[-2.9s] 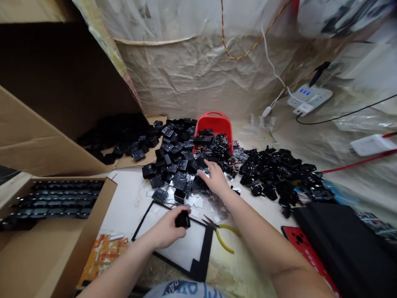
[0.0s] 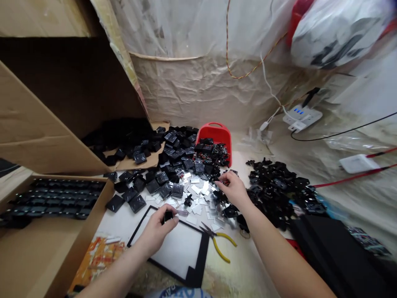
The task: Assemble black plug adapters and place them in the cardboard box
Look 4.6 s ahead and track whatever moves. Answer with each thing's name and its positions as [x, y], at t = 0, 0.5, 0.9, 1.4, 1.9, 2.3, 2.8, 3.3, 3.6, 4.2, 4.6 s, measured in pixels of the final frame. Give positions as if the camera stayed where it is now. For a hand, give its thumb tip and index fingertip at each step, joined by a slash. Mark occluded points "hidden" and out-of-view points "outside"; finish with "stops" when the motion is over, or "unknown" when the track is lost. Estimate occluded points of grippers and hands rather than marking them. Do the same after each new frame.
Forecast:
black adapter housing: [167, 216] [172, 242] [160, 242] [160, 232] [161, 244] [160, 242] [163, 233] [165, 234] stops
small circuit board: [223, 180] [198, 201] [173, 222] [175, 222] [176, 229] [175, 230] [183, 240] [176, 225] [173, 228] stops
small black plastic insert: hidden hidden [190, 277] [189, 237] [181, 228] [179, 232] hidden hidden hidden hidden hidden
left hand: [177, 219]/[175, 216] [184, 221]/[187, 221] [172, 226]/[172, 224] [175, 230]/[175, 229] [177, 239]/[178, 235] [176, 237]/[179, 236] [171, 244]/[166, 226] [167, 248]/[173, 221] [171, 245]/[174, 224] [173, 241]/[172, 224] [171, 241]/[171, 223]
right hand: [216, 181]/[218, 181] [173, 262]/[172, 207] [194, 268]/[188, 268] [189, 246]/[187, 242] [181, 234]/[177, 232] [183, 227]/[181, 228] [182, 242]/[186, 241] [182, 220]/[186, 226] [178, 222]/[182, 229] [177, 223]/[179, 231] [177, 226]/[178, 233]

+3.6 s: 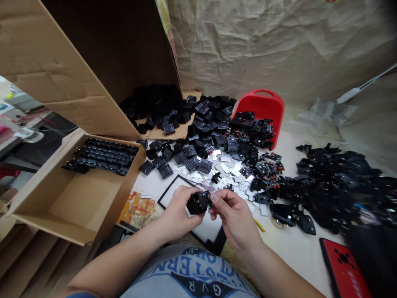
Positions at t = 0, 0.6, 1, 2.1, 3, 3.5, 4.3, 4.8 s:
black adapter housing: [196, 204] [195, 202] [195, 203] [206, 214] [203, 207] [202, 208] [204, 214] [200, 212]
black pronged plug cap: hidden hidden hidden hidden [215, 195] [215, 207] [214, 216] [207, 211]
left hand: [199, 213]/[203, 195] [201, 210]/[201, 194] [199, 210]/[199, 194] [206, 216]/[214, 203] [217, 202]/[214, 210] [206, 217]/[214, 197] [200, 223]/[214, 195] [199, 228]/[205, 199]
right hand: [212, 195]/[213, 202] [210, 196]/[210, 203] [209, 198]/[209, 205] [212, 210]/[204, 195] [219, 196]/[213, 187] [219, 204]/[208, 197] [218, 215]/[207, 204] [208, 211]/[195, 202]

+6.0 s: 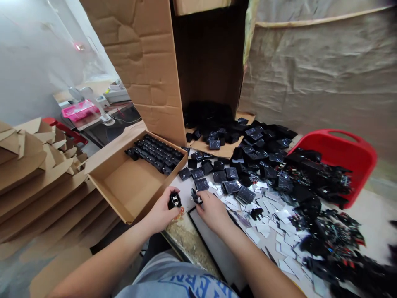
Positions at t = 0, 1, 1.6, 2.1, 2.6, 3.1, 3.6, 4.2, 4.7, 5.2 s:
black adapter housing: [174, 200] [233, 233] [241, 251] [239, 248] [237, 240] [233, 227] [234, 227] [171, 171] [132, 148] hidden
black pronged plug cap: [196, 197] [252, 239] [251, 257] [251, 254] [249, 241] [240, 218] hidden hidden hidden hidden
left hand: [184, 208]/[182, 194] [234, 243]/[249, 225] [228, 255]/[253, 224] [227, 256]/[254, 224] [230, 251]/[248, 219] [238, 238]/[237, 208] [248, 237]/[237, 227] [172, 182]/[170, 165] [150, 156]/[145, 145] [206, 150]/[201, 144]
right hand: [200, 204]/[195, 197] [257, 240]/[246, 221] [253, 259]/[250, 236] [251, 258]/[243, 233] [249, 240]/[240, 230] [237, 246]/[243, 218] [223, 247]/[229, 228] [204, 226]/[217, 197] [240, 230]/[245, 210] [302, 235]/[293, 232]

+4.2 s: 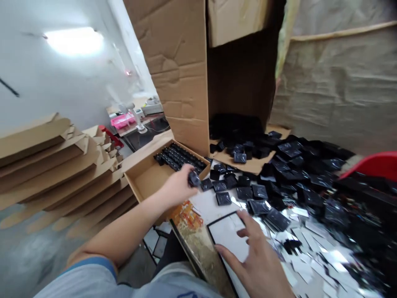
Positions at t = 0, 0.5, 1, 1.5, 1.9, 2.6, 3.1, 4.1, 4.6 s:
black adapter housing: [194, 179] [161, 153] hidden hidden hidden hidden hidden hidden hidden
black adapter housing: hidden hidden [224, 165] [245, 180] [264, 242] [262, 249] [266, 252] [248, 240] [262, 254]
thin silver metal plate: hidden hidden hidden [317, 241] [323, 266] [294, 266] [281, 258] hidden hidden
small circuit board: hidden hidden hidden hidden hidden hidden hidden [309, 217] [285, 260]
left hand: [194, 190]/[193, 173] [176, 162]/[172, 151] [231, 162]/[226, 155] [244, 192]/[251, 171] [268, 258]/[275, 236] [263, 264]/[275, 238] [271, 265]/[284, 250] [267, 236]/[267, 241] [287, 274]/[280, 253]
right hand: [225, 242]/[241, 213] [268, 258]/[275, 236] [365, 292]/[349, 283] [322, 247]/[321, 249] [328, 269]/[334, 283] [311, 276]/[307, 287] [285, 264]/[284, 276] [302, 220]/[297, 213] [304, 271]/[296, 263]

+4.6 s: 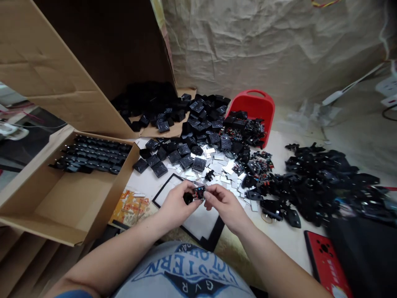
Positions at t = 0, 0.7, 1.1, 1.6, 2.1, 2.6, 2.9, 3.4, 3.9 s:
black adapter housing: [188, 198] [183, 207] [183, 205] [184, 210] [182, 209] [184, 202] [185, 203] [190, 204] [191, 205]
small circuit board: [199, 192] [197, 200] [197, 201] [200, 206] [197, 203] [206, 208] [205, 206] [200, 200] [197, 202]
small black plastic insert: hidden hidden [218, 239] [205, 208] [201, 202] hidden hidden hidden hidden
left hand: [202, 200]/[197, 189] [199, 205]/[198, 199] [198, 209]/[197, 203] [203, 217]/[202, 210] [199, 212]/[200, 204] [193, 215]/[193, 192] [193, 207]/[186, 198] [193, 212]/[197, 195] [195, 212]/[197, 195]
right hand: [207, 192]/[206, 189] [207, 242]/[202, 242] [215, 247]/[213, 237] [204, 213]/[201, 211] [204, 207]/[199, 201] [206, 210]/[209, 208] [209, 206]/[210, 210] [207, 196]/[208, 203] [202, 198]/[203, 207]

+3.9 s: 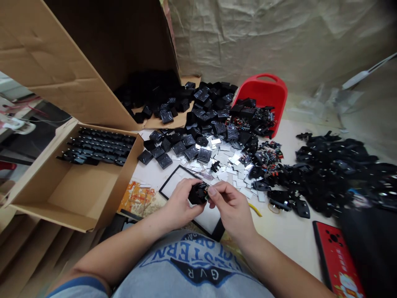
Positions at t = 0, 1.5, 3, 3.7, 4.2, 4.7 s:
black adapter housing: [197, 195] [193, 187] [192, 198] [95, 166] [77, 173] [77, 173]
black pronged plug cap: hidden [208, 185] [206, 195] [133, 186] [69, 178] [69, 178]
left hand: [201, 202]/[204, 185] [205, 194]/[200, 182] [188, 208]/[192, 189] [100, 170]/[89, 162] [122, 156]/[118, 149] [145, 159]/[150, 151]
right hand: [210, 188]/[210, 196] [212, 179]/[206, 174] [198, 196]/[187, 184] unknown

